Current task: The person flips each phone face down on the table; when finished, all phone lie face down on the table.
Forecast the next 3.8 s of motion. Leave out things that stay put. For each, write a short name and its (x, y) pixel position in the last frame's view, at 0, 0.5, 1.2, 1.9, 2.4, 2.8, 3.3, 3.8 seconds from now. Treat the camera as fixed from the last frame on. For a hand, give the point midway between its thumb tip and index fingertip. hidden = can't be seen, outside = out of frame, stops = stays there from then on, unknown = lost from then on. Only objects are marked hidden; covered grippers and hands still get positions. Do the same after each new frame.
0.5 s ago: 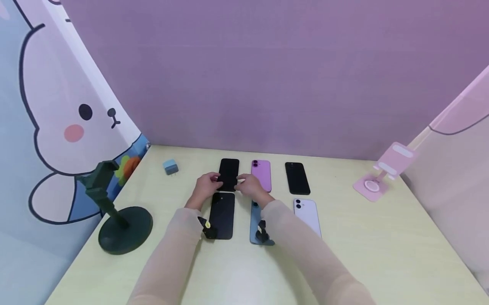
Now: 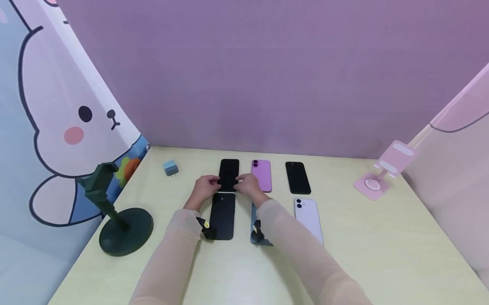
left hand: (218, 182) (218, 183) (223, 179) (228, 173) (229, 171) (228, 170) (226, 170) (221, 175)
right hand: (234, 183) (233, 183) (232, 175) (231, 172) (232, 172) (232, 174) (229, 178) (229, 182)

